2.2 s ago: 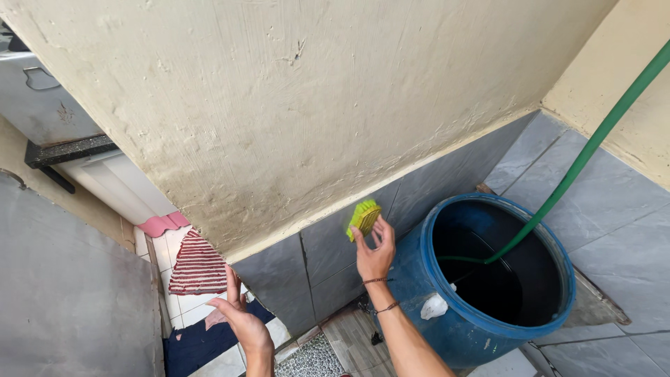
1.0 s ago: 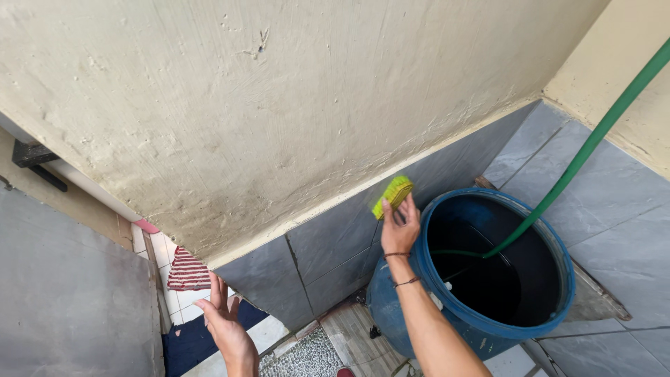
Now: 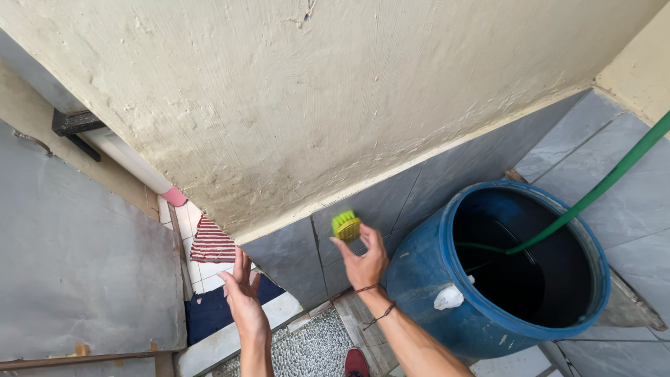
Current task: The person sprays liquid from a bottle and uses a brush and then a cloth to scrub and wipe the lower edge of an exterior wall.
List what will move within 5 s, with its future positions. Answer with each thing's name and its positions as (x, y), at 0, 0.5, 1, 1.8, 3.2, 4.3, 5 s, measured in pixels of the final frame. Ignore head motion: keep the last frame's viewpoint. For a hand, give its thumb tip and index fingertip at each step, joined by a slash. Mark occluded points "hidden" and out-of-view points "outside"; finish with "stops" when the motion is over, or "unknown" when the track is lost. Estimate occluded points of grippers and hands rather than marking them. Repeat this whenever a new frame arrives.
yellow-green scrub brush: (347, 226) (336, 234) (379, 215) (335, 240) (341, 243) (365, 218) (352, 214)
right hand: (334, 242)/(356, 226) (321, 249)/(346, 233) (366, 224)/(392, 212) (330, 253)/(353, 237) (327, 257)/(350, 246) (347, 231)/(371, 217) (337, 229)/(372, 207)

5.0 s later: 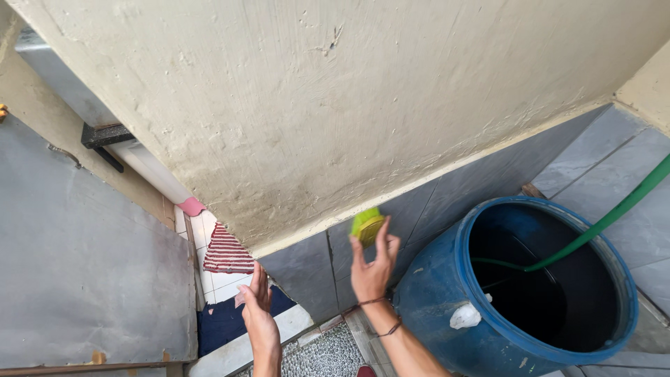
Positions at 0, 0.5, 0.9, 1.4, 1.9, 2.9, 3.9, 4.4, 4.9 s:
yellow-green scrub brush: (366, 225) (425, 202) (423, 204) (386, 224) (299, 259) (298, 263) (332, 243) (409, 209) (393, 217)
left hand: (240, 286)/(257, 264) (232, 287)/(256, 267) (228, 291)/(254, 271) (242, 286)/(263, 263) (226, 298)/(264, 265) (191, 338)/(237, 297) (221, 312)/(261, 278) (241, 301)/(266, 269) (245, 302)/(266, 269)
right hand: (351, 240)/(386, 219) (414, 210)/(445, 196) (409, 215)/(441, 197) (373, 232)/(404, 218) (283, 275)/(311, 262) (282, 276)/(313, 260) (317, 257)/(347, 241) (396, 217)/(425, 206) (378, 225)/(407, 215)

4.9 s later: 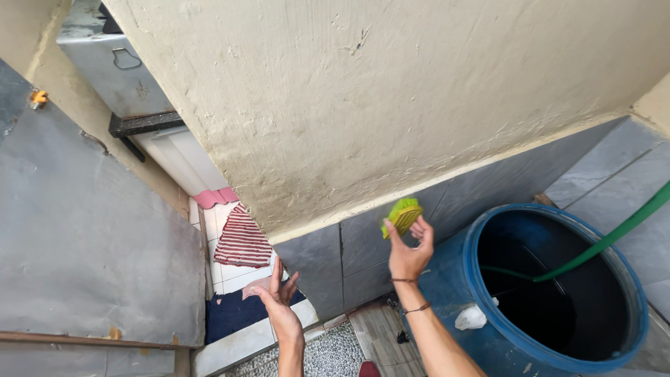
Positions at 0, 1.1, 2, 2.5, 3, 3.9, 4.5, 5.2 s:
yellow-green scrub brush: (402, 217) (339, 260) (320, 283) (316, 287) (335, 281) (329, 281) (359, 270) (375, 262)
left hand: (255, 288)/(276, 259) (242, 287)/(276, 263) (235, 312)/(270, 291) (232, 325)/(267, 300) (229, 337)/(264, 310) (238, 336)/(273, 311) (270, 309)/(304, 288) (269, 313)/(303, 294)
right hand: (387, 224)/(416, 216) (322, 267)/(349, 261) (307, 291)/(331, 283) (304, 296)/(327, 289) (325, 287)/(346, 284) (318, 290)/(340, 285) (348, 280)/(369, 276) (371, 272)/(387, 266)

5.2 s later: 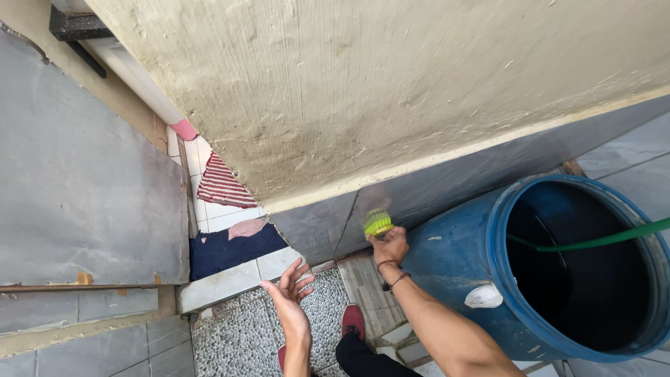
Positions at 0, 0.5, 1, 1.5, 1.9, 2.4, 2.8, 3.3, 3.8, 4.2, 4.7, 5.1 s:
yellow-green scrub brush: (378, 225) (409, 215) (434, 203) (415, 214) (473, 174) (410, 212) (422, 209) (440, 191) (389, 225) (408, 203) (384, 217) (370, 228)
left hand: (262, 282)/(300, 260) (260, 283)/(299, 262) (273, 275)/(311, 255) (266, 280)/(306, 263) (291, 256)/(329, 243) (286, 270)/(323, 257) (280, 265)/(318, 256) (279, 256)/(320, 241) (265, 271)/(307, 256) (272, 263)/(316, 246) (261, 267)/(306, 251) (251, 285)/(296, 270)
right hand: (372, 236)/(390, 231) (399, 222)/(420, 218) (439, 205)/(442, 202) (429, 213)/(416, 214) (490, 174)/(471, 176) (420, 211)/(414, 211) (432, 208)/(430, 214) (451, 191)/(440, 193) (395, 222)/(390, 225) (415, 204)/(408, 209) (389, 219)/(383, 224) (374, 229)/(372, 233)

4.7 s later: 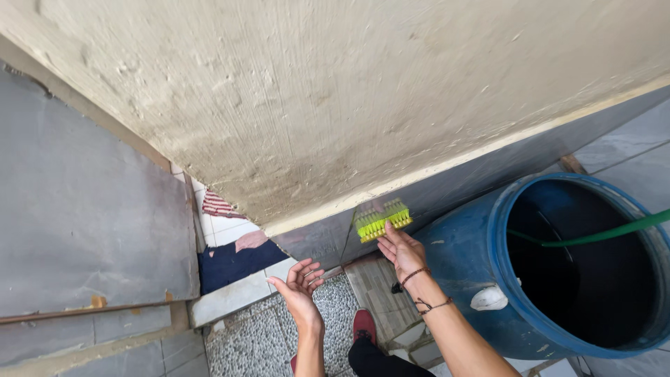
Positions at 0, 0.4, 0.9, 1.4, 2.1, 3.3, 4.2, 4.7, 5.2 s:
yellow-green scrub brush: (383, 223) (372, 234) (383, 206) (362, 232) (346, 224) (323, 244) (314, 251) (306, 246) (316, 234)
left hand: (267, 279)/(310, 261) (258, 297)/(301, 280) (254, 290)/(298, 268) (242, 297)/(287, 275) (293, 272)/(316, 265) (311, 252)/(322, 258) (303, 259)/(313, 257) (294, 256)/(302, 257) (303, 243)/(307, 240)
right hand: (388, 225)/(383, 230) (376, 235)/(374, 238) (396, 206)/(383, 212) (366, 233)/(361, 239) (350, 229)/(346, 229) (326, 247)/(326, 251) (317, 252)/(315, 262) (308, 251)/(309, 256) (325, 233)/(318, 240)

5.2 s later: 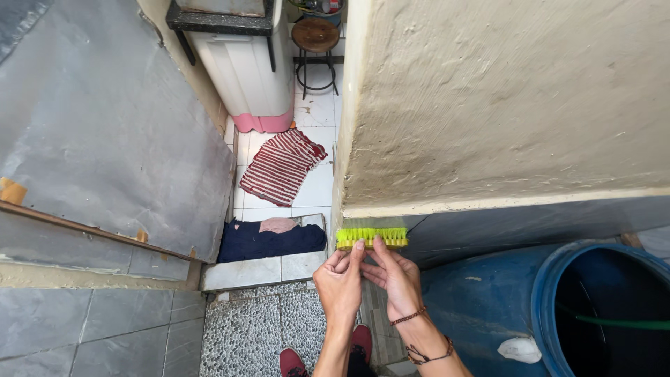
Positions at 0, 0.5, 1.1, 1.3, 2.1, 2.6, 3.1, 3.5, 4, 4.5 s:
yellow-green scrub brush: (372, 239) (358, 260) (385, 227) (366, 239) (393, 250) (429, 234) (397, 256) (461, 224) (427, 244) (445, 247)
left hand: (360, 244)/(361, 242) (350, 268)/(353, 271) (367, 239)/(373, 241) (353, 249)/(356, 247) (383, 262)/(385, 260) (420, 243)/(421, 245) (392, 262)/(393, 265) (452, 233)/(450, 235) (420, 255)/(419, 258) (443, 254)/(440, 259)
right hand: (381, 240)/(368, 245) (361, 265)/(355, 270) (390, 239)/(381, 239) (375, 246)/(363, 250) (398, 257)/(391, 261) (439, 239)/(424, 244) (404, 260)/(394, 264) (472, 231)/(457, 234) (434, 252)/(422, 256) (453, 252)/(439, 257)

